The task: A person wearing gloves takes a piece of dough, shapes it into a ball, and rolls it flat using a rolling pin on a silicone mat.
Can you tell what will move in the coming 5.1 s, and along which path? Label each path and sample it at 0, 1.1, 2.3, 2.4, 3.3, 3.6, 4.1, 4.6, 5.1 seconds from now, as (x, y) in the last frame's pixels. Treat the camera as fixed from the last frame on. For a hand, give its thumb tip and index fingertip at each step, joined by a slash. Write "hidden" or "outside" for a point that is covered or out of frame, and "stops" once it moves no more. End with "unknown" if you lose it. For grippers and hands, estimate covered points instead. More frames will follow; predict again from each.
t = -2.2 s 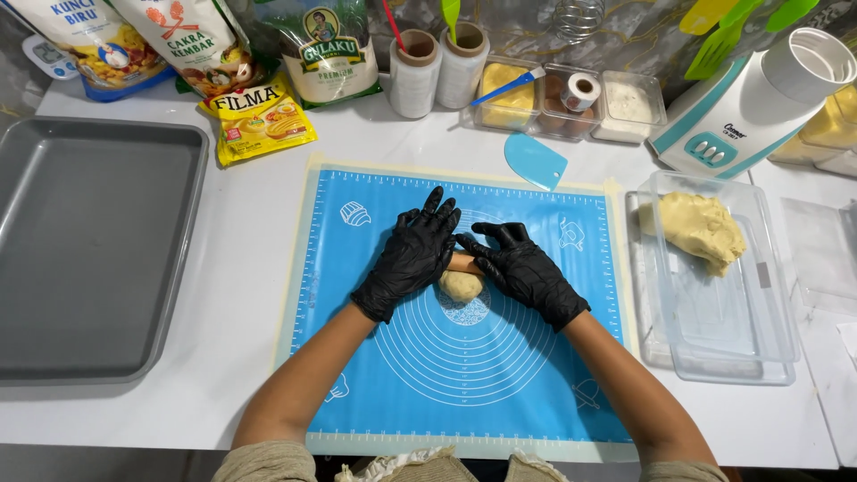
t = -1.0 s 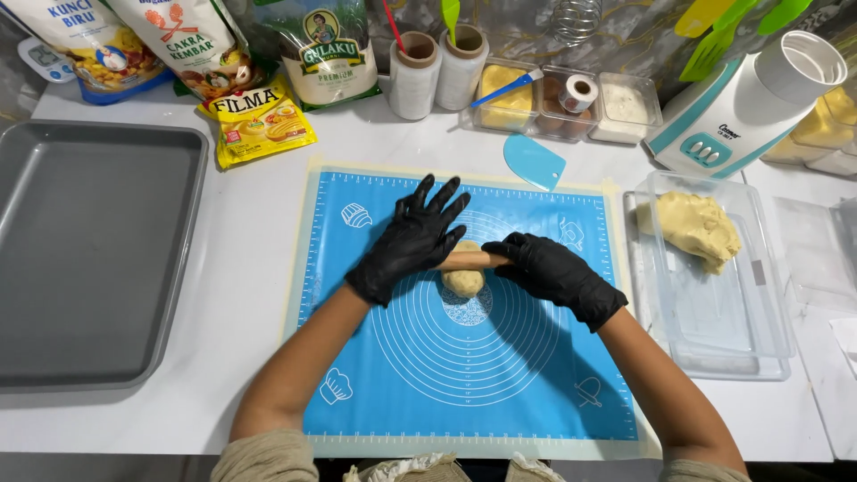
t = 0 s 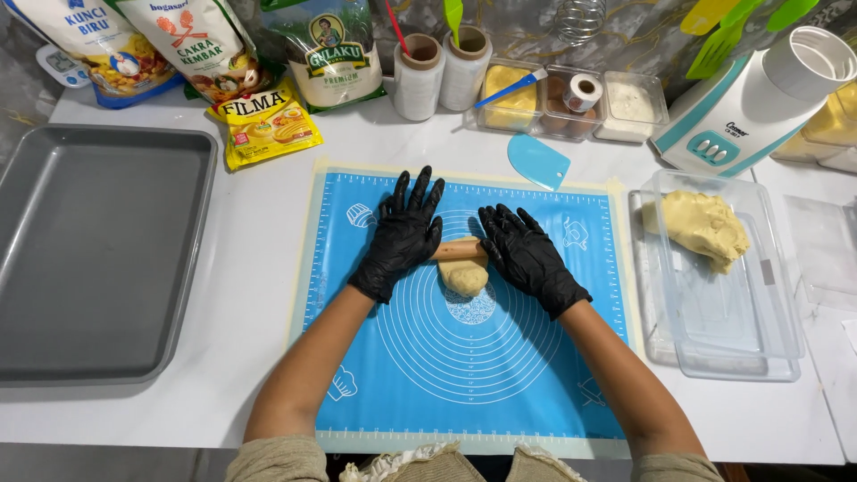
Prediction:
wooden rolling pin: (458, 250) (460, 247) (471, 238) (471, 236) (468, 260) (474, 256) (448, 241) (451, 214) (465, 240)
left hand: (438, 221)/(445, 181) (451, 226)/(454, 205) (461, 186)/(468, 145) (461, 178)/(467, 141) (447, 261)/(452, 223) (445, 248)/(448, 212) (426, 214)/(427, 178) (431, 209)/(429, 175) (437, 235)/(433, 217)
right hand: (482, 245)/(476, 219) (487, 264)/(484, 248) (492, 221)/(495, 183) (494, 216)/(497, 178) (484, 264)/(468, 248) (479, 255)/(461, 231) (464, 215)/(457, 190) (470, 217)/(465, 179) (497, 254)/(495, 234)

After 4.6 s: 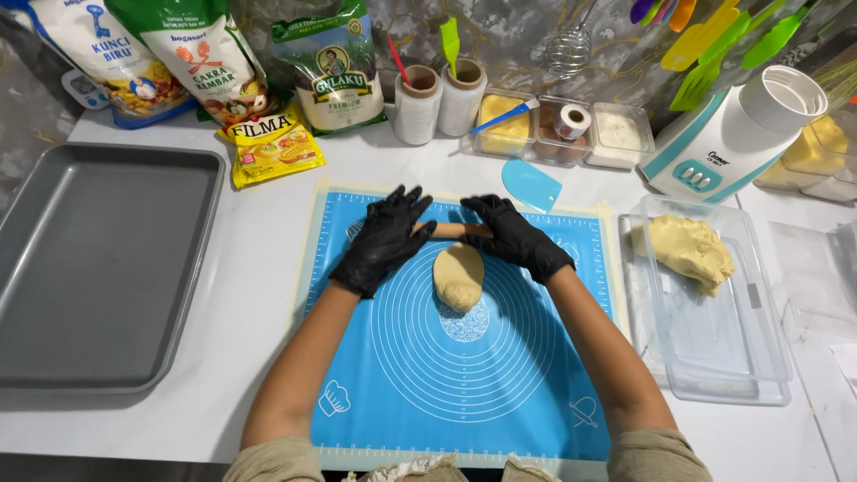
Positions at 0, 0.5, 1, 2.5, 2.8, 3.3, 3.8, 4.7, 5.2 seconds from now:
wooden rolling pin: (450, 232) (463, 257) (464, 270) (467, 315) (467, 323) (462, 281) (458, 282) (465, 326) (463, 339)
small piece of dough: (458, 277) (459, 282) (458, 286) (453, 289) (453, 291) (454, 296) (453, 297) stops
left hand: (431, 226)/(430, 194) (435, 251)/(432, 234) (463, 232)/(465, 195) (443, 304)/(424, 262) (402, 337)/(418, 303) (434, 275)/(427, 256) (447, 246)/(448, 218) (418, 309)/(418, 271) (397, 345)/(410, 318)
right hand: (468, 235)/(464, 199) (494, 270)/(492, 251) (475, 244)/(478, 212) (432, 366)/(454, 292) (460, 365)/(459, 317) (497, 300)/(493, 277) (465, 283)/(477, 237) (434, 384)/(454, 304) (466, 370)/(458, 328)

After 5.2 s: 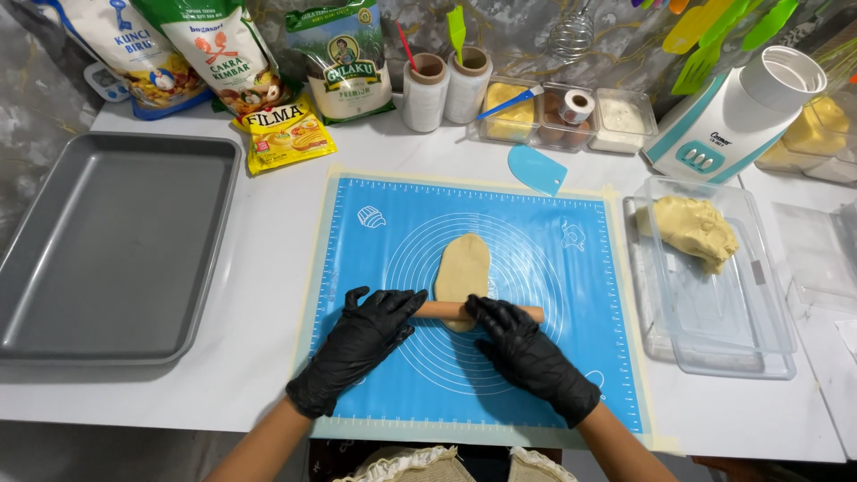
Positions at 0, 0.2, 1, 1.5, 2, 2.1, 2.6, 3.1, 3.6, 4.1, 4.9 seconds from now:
wooden rolling pin: (475, 312) (460, 302) (459, 271) (464, 262) (466, 275) (466, 278) (468, 288) (482, 305) (487, 321) (475, 327) (461, 338)
left hand: (411, 319)/(423, 293) (419, 307)/(433, 282) (452, 249)/(457, 212) (454, 226)/(451, 194) (454, 245)/(455, 210) (455, 248)/(454, 212) (452, 266)/(450, 225) (464, 296)/(450, 253) (456, 341)/(454, 298) (429, 348)/(454, 315) (432, 366)/(452, 341)
right hand: (478, 343)/(470, 302) (500, 315)/(485, 287) (501, 271)/(492, 251) (483, 233)/(487, 202) (486, 258)/(493, 230) (486, 262)/(493, 233) (486, 286)/(493, 247) (480, 329)/(492, 278) (488, 355)/(485, 310) (508, 348)/(493, 323) (490, 348)/(483, 332)

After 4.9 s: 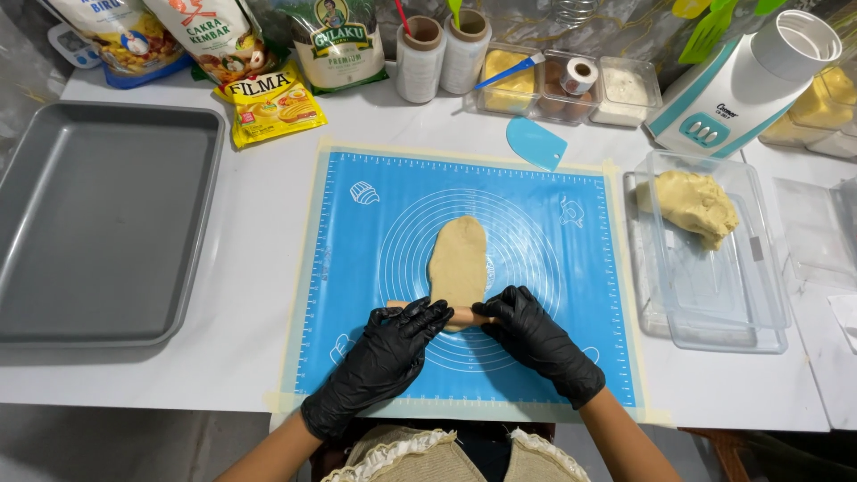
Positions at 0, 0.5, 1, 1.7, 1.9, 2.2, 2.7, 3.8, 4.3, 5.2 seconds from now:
wooden rolling pin: (455, 316) (460, 321) (468, 338) (466, 305) (463, 304) (459, 297) (450, 286) (455, 281) (444, 264) (449, 268)
left hand: (426, 343)/(446, 319) (460, 311)/(457, 268) (440, 345)/(455, 310) (440, 317)/(441, 271) (436, 297)/(423, 255) (434, 295)/(426, 253) (410, 254)/(420, 219) (435, 266)/(433, 225) (427, 219)/(417, 177) (446, 261)/(439, 219)
right hand: (485, 325)/(477, 309) (484, 332)/(470, 313) (498, 349)/(493, 319) (501, 303)/(491, 283) (499, 302)/(487, 272) (494, 286)/(479, 258) (486, 269)/(477, 238) (483, 273)/(484, 233) (476, 234)/(473, 199) (474, 254)/(470, 217)

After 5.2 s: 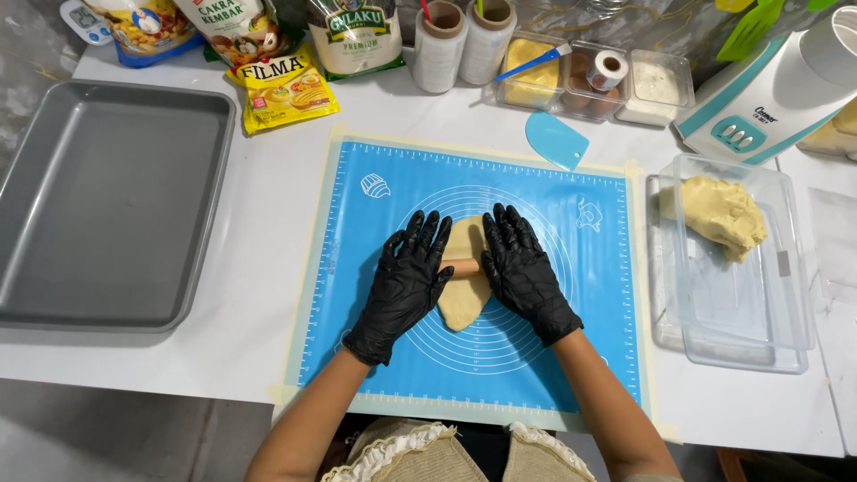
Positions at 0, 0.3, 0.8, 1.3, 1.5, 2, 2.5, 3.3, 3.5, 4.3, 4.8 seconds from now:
wooden rolling pin: (459, 268) (459, 254) (457, 237) (454, 232) (462, 238) (462, 220) (459, 211) (459, 194) (462, 195) (471, 261) (464, 262)
left hand: (456, 262)/(451, 219) (448, 228)/(445, 186) (441, 189)/(430, 147) (437, 192)/(434, 147) (446, 229)/(447, 188) (443, 195)/(441, 151) (441, 173)/(430, 129) (432, 145)/(424, 109) (419, 209)/(433, 169) (449, 206)/(459, 173) (468, 208)/(475, 164)
right hand: (485, 254)/(484, 216) (482, 219)/(491, 181) (478, 196)/(476, 154) (479, 189)/(477, 145) (485, 214)/(477, 171) (486, 183)/(480, 140) (488, 156)/(484, 116) (483, 143)/(484, 117) (489, 202)/(484, 176) (506, 293)/(506, 265) (456, 313)/(486, 239)

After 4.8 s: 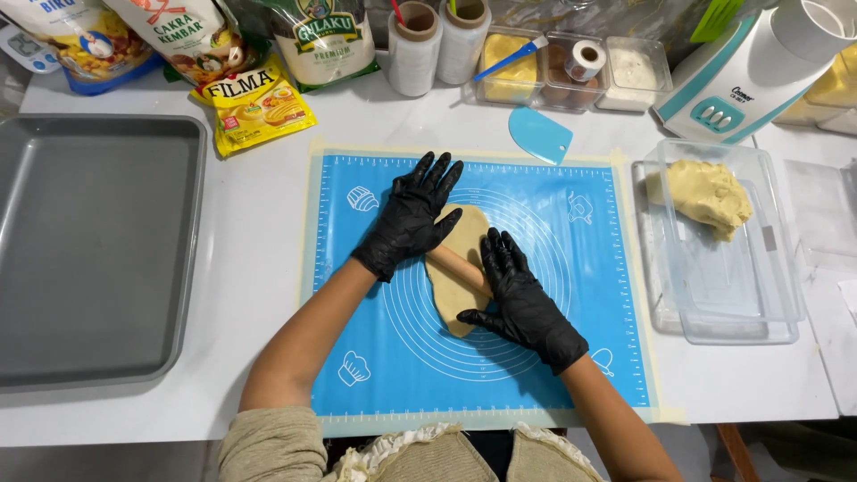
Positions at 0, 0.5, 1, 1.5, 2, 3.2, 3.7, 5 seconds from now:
wooden rolling pin: (462, 268) (451, 282) (461, 303) (454, 303) (470, 209) (465, 231) (469, 252) (463, 276)
left hand: (460, 212)/(464, 166) (440, 225)/(440, 185) (412, 269)/(420, 230) (395, 295)/(413, 268) (422, 210)/(421, 180) (455, 220)/(453, 180) (457, 264)/(458, 224) (450, 231)/(448, 187)
right hand: (458, 320)/(482, 242) (449, 347)/(459, 274) (443, 366)/(449, 305) (503, 321)/(497, 294) (517, 223)/(513, 203) (483, 224)/(481, 185) (478, 275)/(489, 219) (474, 234)/(473, 194)

